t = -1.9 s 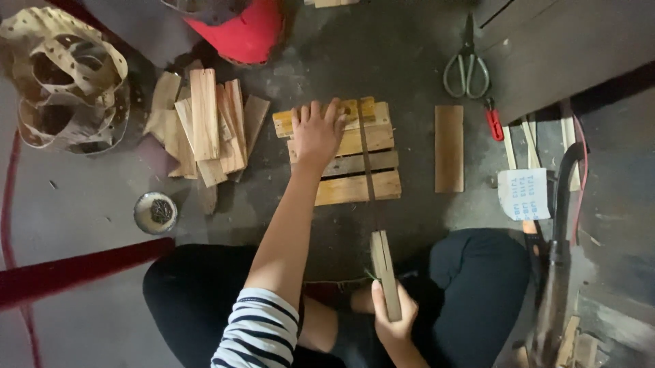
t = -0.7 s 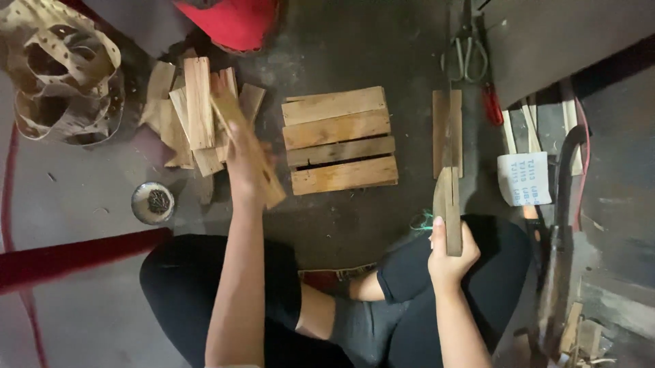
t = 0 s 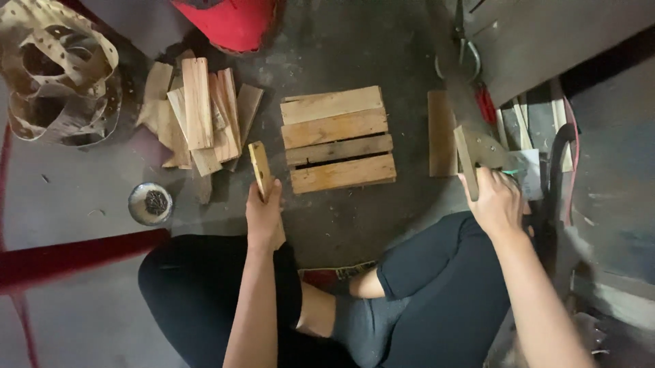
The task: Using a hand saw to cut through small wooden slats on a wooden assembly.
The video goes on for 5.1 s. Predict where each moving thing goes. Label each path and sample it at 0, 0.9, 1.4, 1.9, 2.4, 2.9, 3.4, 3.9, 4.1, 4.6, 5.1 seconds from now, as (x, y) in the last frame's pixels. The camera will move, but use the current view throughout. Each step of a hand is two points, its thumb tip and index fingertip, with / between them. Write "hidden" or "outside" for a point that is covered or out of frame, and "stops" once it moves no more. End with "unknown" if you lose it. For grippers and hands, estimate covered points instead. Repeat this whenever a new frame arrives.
hand saw with wooden handle: (466, 110) (451, 126) (451, 126) (451, 126) (451, 126) (453, 124) (471, 115) (414, 160) (389, 163) (383, 163) (380, 173)
yellow-stained wooden slat: (266, 189) (280, 192) (283, 172) (300, 142) (300, 166) (322, 102) (317, 104) (328, 92) stops
slatted wooden assembly: (339, 140) (339, 140) (359, 193) (344, 114) (341, 123) stops
left hand: (276, 184)/(269, 183) (308, 193)/(280, 183) (305, 169)/(285, 191) (293, 163)/(281, 129) (301, 184)/(293, 160) (341, 110)/(335, 73) (347, 108)/(330, 89) (341, 107)/(335, 70) (345, 102)/(331, 69) (340, 104)/(327, 74) (344, 100)/(329, 78)
right hand: (462, 173)/(481, 185) (396, 197)/(413, 167) (405, 172)/(429, 190) (394, 150)/(409, 133) (433, 175)/(438, 165) (437, 202)/(456, 193) (476, 176)/(475, 178) (434, 262)/(430, 246) (414, 264)/(405, 245) (407, 257)/(399, 245) (397, 263)/(395, 259)

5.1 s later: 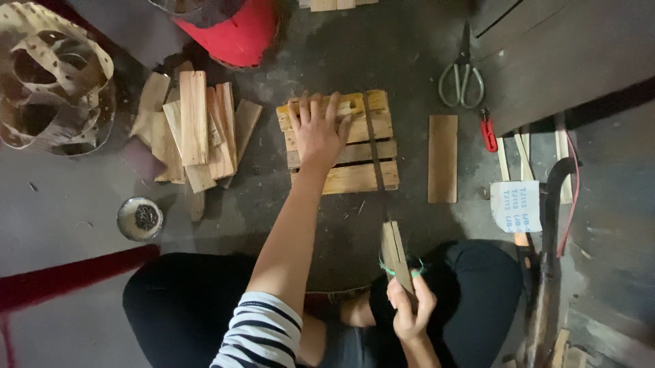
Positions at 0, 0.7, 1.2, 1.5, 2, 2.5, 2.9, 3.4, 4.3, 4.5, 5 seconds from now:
hand saw with wooden handle: (383, 196) (383, 183) (387, 188) (382, 193) (379, 187) (385, 203) (382, 202) (435, 214) (474, 156) (473, 160) (456, 166)
left hand: (349, 116)/(334, 93) (348, 118)/(335, 94) (348, 116)/(334, 92) (347, 118)/(334, 91) (347, 118)/(335, 93) (348, 120)/(336, 95) (349, 121)/(335, 96) (357, 113)/(342, 87) (305, 180)/(279, 148) (314, 178)/(280, 160) (317, 179)/(294, 166)
right hand: (397, 288)/(395, 282) (393, 268)/(392, 265) (399, 283)/(410, 259) (391, 288)/(402, 267) (391, 278)/(403, 268) (398, 299)/(396, 291) (395, 298)/(399, 274) (459, 311)/(467, 307) (490, 226)/(486, 223) (487, 219)/(482, 234) (475, 225)/(472, 242)

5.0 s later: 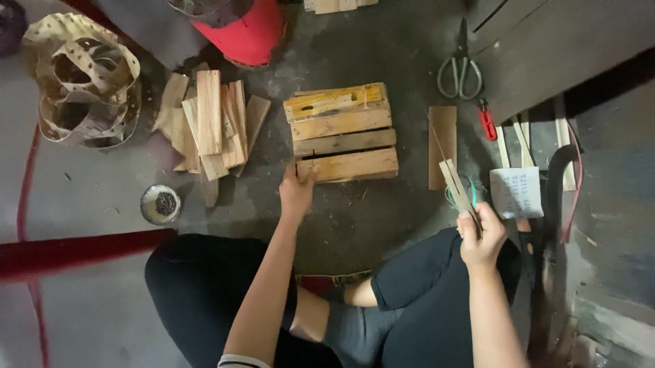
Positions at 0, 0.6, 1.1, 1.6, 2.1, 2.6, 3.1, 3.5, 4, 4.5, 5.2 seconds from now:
hand saw with wooden handle: (442, 151) (423, 165) (391, 173) (387, 179) (388, 184) (387, 197) (388, 197) (384, 196) (375, 196) (373, 200) (368, 188)
yellow-stained wooden slat: (335, 102) (333, 99) (323, 108) stops
left hand: (317, 171)/(295, 160) (343, 109)/(336, 88) (341, 106)/(336, 92) (339, 104)/(334, 96) (337, 108)/(334, 92) (337, 116)/(327, 90) stops
right hand: (465, 210)/(463, 227) (417, 246)/(428, 239) (408, 256)/(410, 261) (404, 264)/(406, 274) (407, 272)/(409, 281) (410, 291)/(413, 288) (412, 295)/(416, 290) (404, 291)/(406, 287) (386, 281)/(388, 285) (383, 281)/(385, 288) (374, 262)/(374, 259)

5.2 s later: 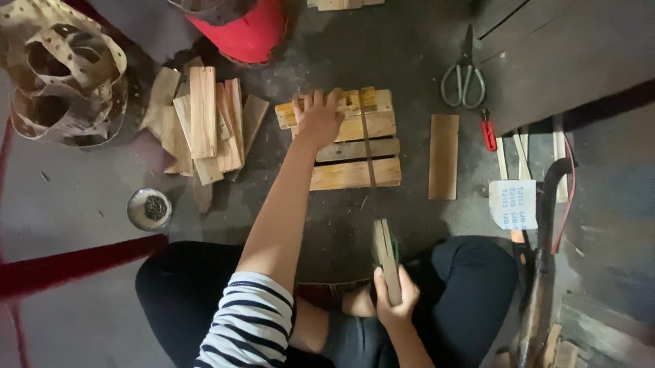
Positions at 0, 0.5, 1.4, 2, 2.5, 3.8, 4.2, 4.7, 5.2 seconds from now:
hand saw with wooden handle: (375, 196) (383, 197) (378, 198) (381, 195) (373, 206) (376, 197) (378, 197) (374, 180) (430, 193)
right hand: (379, 273)/(379, 270) (387, 298)/(390, 297) (382, 280)/(383, 275) (390, 289)/(386, 291) (375, 288)/(373, 294) (379, 276)/(377, 279) (380, 278)/(379, 278) (377, 261)/(379, 254) (426, 281)/(423, 280)

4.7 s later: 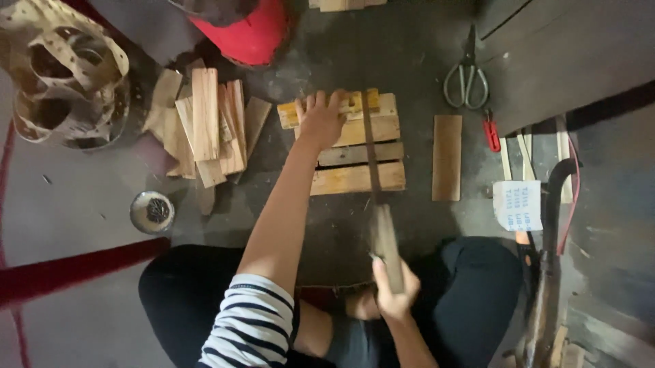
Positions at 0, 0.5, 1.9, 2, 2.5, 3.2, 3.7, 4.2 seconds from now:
hand saw with wooden handle: (376, 184) (431, 197) (379, 191) (380, 197) (379, 189) (373, 182) (379, 201) (375, 181)
right hand: (378, 265)/(380, 259) (428, 286)/(424, 285) (383, 270)/(383, 269) (383, 276)/(385, 269) (382, 266)/(381, 266) (374, 259)/(374, 251) (380, 286)/(382, 290) (374, 257)/(376, 259)

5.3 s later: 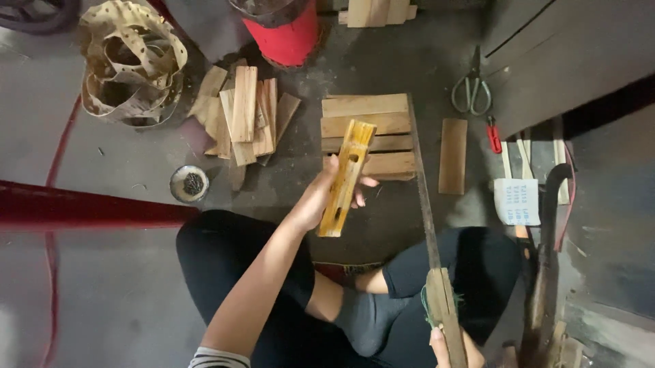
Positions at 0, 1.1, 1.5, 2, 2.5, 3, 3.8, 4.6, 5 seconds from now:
hand saw with wooden handle: (430, 235) (396, 200) (393, 194) (389, 194) (394, 188) (388, 180) (388, 174) (386, 172) (387, 178)
yellow-stained wooden slat: (346, 179) (338, 111) (334, 110) stops
left hand: (329, 159)/(363, 158) (348, 109)/(349, 101) stops
right hand: (438, 335)/(440, 321) (405, 286)/(401, 285) (405, 279)/(402, 281) (398, 277)/(396, 276) (403, 270)/(400, 274) (399, 257)/(396, 261) (398, 248)/(395, 255) (397, 245)/(396, 252) (399, 256)/(396, 262)

